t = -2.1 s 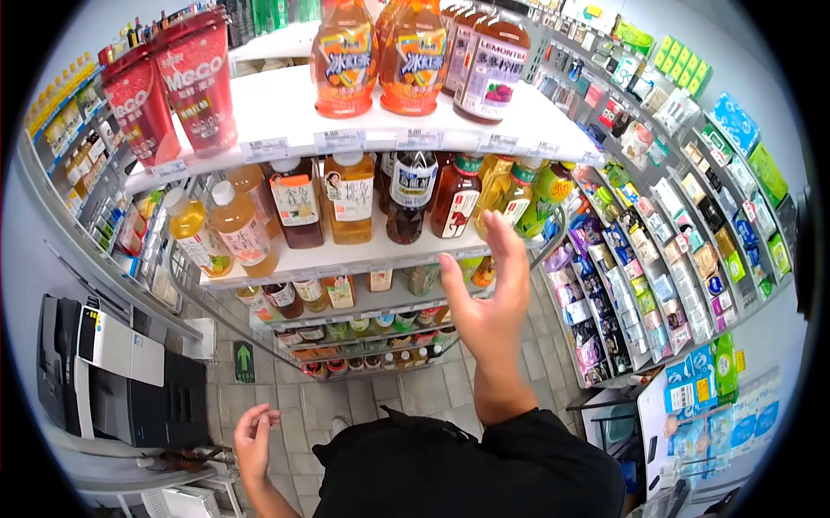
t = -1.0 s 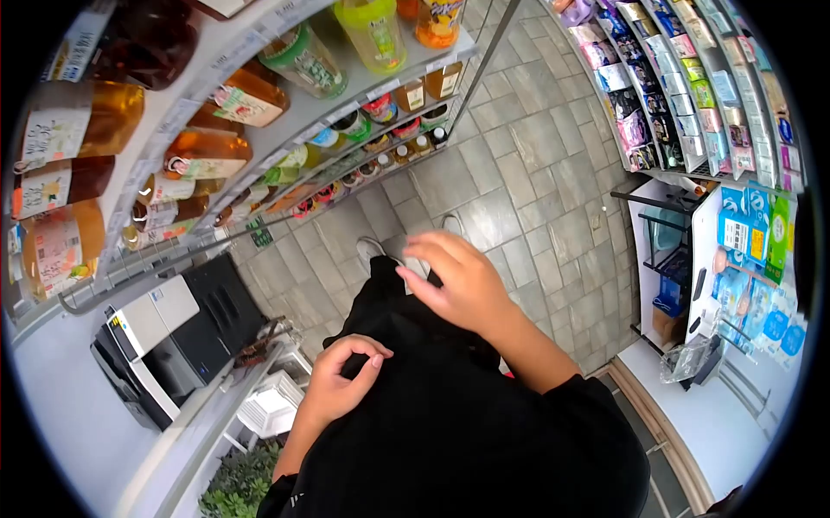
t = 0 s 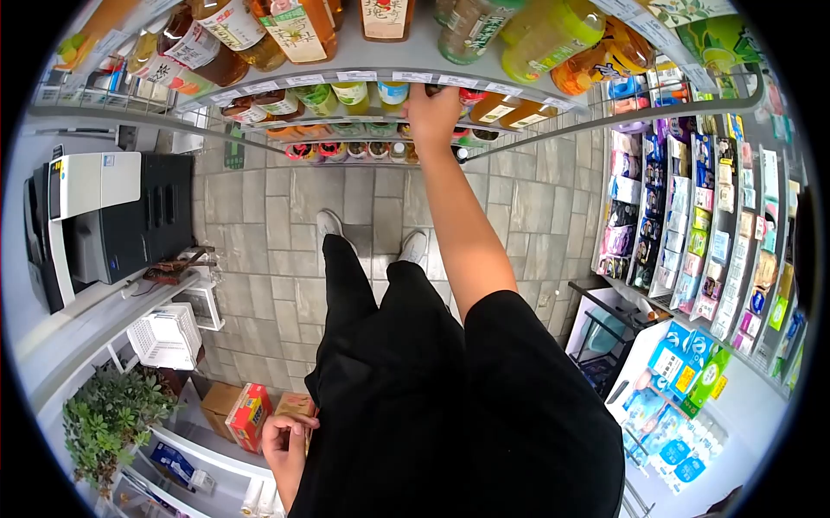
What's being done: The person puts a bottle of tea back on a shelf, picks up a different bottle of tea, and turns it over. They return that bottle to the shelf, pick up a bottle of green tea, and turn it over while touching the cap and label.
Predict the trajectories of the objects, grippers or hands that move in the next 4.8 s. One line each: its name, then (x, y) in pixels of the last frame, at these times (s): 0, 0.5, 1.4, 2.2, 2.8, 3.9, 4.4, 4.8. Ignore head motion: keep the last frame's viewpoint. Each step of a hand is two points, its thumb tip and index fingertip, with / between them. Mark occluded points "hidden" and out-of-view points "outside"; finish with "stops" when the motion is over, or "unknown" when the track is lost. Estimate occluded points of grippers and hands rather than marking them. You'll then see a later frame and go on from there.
green tea bottle with green cap: (432, 92) (423, 107) (399, 319) (395, 303) (390, 310) (357, 299) (349, 314) (361, 307)
left hand: (299, 422)/(297, 424) (304, 407)/(301, 409) (435, 251)/(433, 266) (393, 269)/(446, 305) (387, 277)/(443, 316) (413, 323)/(403, 300) (363, 306)/(397, 306) (359, 287)/(409, 289)
right hand: (413, 77)/(426, 78) (413, 115)/(429, 103) (426, 350)/(425, 324) (501, 265)/(484, 240) (453, 330)/(462, 275) (444, 353)/(457, 272) (408, 374)/(414, 298) (416, 374)/(428, 292)

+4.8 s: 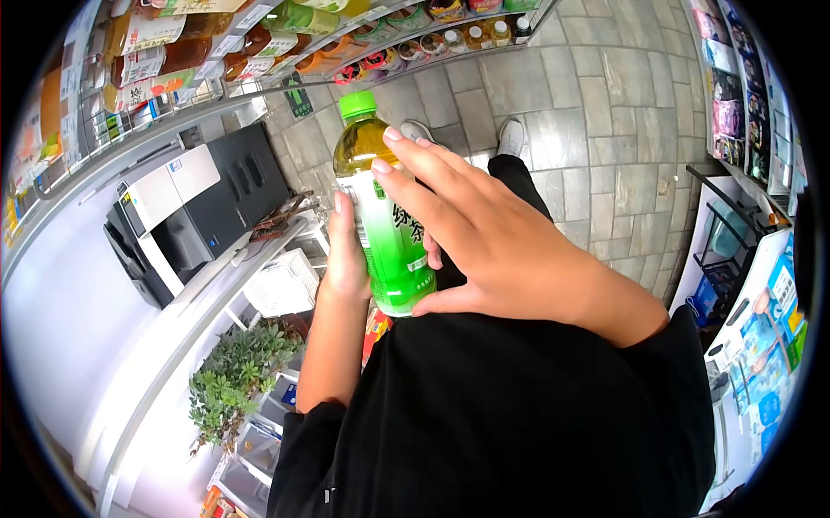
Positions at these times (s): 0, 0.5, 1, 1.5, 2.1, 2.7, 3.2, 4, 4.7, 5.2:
green tea bottle with green cap: (385, 211) (380, 237) (334, 322) (300, 314) (230, 285) (154, 263) (192, 249) (189, 283) (198, 289) (206, 280)
left hand: (320, 188)/(417, 174) (283, 199)/(424, 197) (244, 303)/(346, 288) (222, 317)/(349, 260) (217, 359)/(182, 278) (134, 377)/(107, 331) (110, 451)/(117, 454) (110, 403)/(128, 417) (158, 277)/(164, 278) (171, 282)/(145, 216)
right hand: (429, 295)/(386, 168) (455, 394)/(417, 250) unknown

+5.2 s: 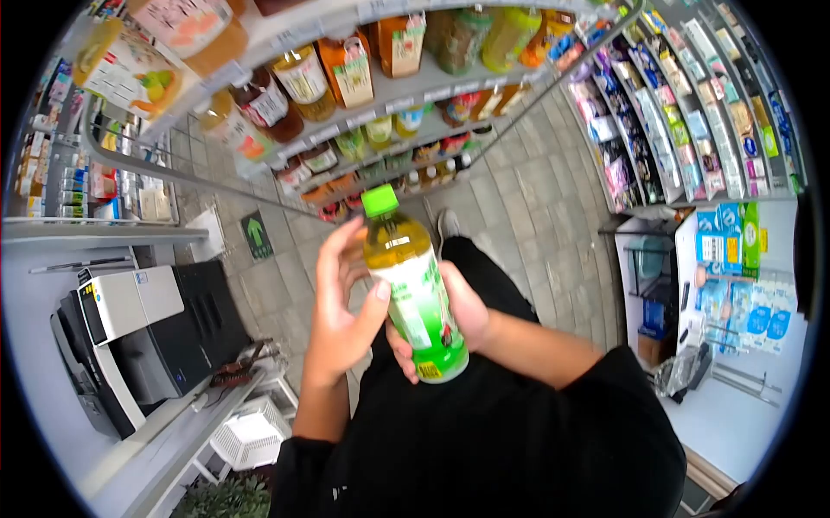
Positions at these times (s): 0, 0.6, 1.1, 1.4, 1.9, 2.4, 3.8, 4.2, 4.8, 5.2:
green tea bottle with green cap: (414, 291) (395, 302) (368, 321) (366, 338) (368, 352) (367, 357) (387, 376) (386, 384) (363, 401) (359, 406)
left hand: (387, 285)/(353, 220) (383, 309)/(352, 245) (334, 333)/(304, 291) (318, 342)/(310, 335) (323, 367)/(315, 356) (326, 377)/(318, 366) (348, 388)/(345, 384) (348, 397)/(344, 393) (326, 421)/(320, 420) (319, 423)/(312, 423)
right hand: (425, 261)/(381, 315) (406, 262)/(359, 307) (373, 284)/(339, 330) (364, 304)/(339, 346) (363, 320)/(343, 353) (359, 326)/(341, 357) (386, 342)/(367, 378) (385, 350)/(366, 384) (357, 371)/(351, 406) (349, 377)/(343, 409)

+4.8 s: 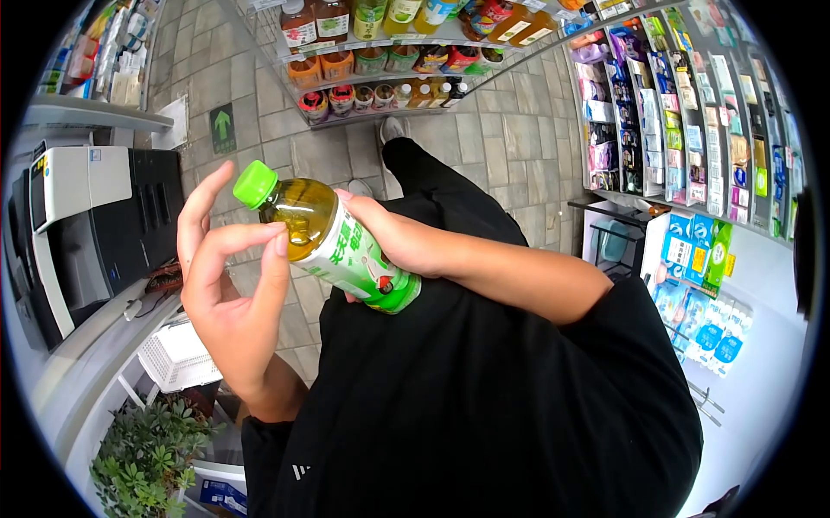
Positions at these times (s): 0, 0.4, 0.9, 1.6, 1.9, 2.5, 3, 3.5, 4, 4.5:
green tea bottle with green cap: (337, 243) (328, 252) (341, 247) (370, 226) (383, 207) (382, 148) (385, 129) (371, 138) (345, 173) (342, 181)
left hand: (283, 239)/(275, 231) (269, 248)/(259, 242) (284, 242)/(276, 239) (326, 199)/(321, 196) (347, 166)/(343, 162) (377, 110)/(367, 91) (380, 82)/(370, 67) (359, 104)/(357, 84) (320, 159)/(306, 137) (317, 179)/(304, 158)
right hand: (342, 188)/(314, 256) (327, 197)/(302, 261) (345, 192)/(315, 257) (382, 172)/(341, 235) (393, 156)/(346, 200) (392, 97)/(335, 130) (393, 81)/(338, 113) (377, 87)/(322, 134) (340, 122)/(302, 179) (337, 135)/(300, 186)

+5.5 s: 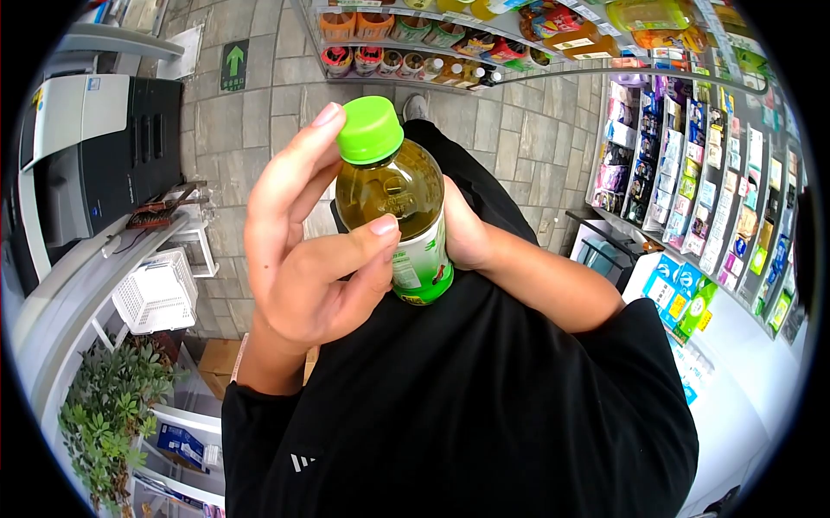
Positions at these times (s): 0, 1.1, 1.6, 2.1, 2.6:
green tea bottle with green cap: (398, 214) (411, 162) (430, 163) (442, 196) (463, 216)
left hand: (383, 225)/(390, 220) (421, 134)/(423, 122) (450, 197)/(435, 74) (418, 252)/(422, 183) (446, 278)/(460, 234)
right hand: (406, 155)/(338, 203) (425, 110)/(354, 153) (441, 112)/(375, 156) (445, 157)/(411, 223) (473, 171)/(425, 226)

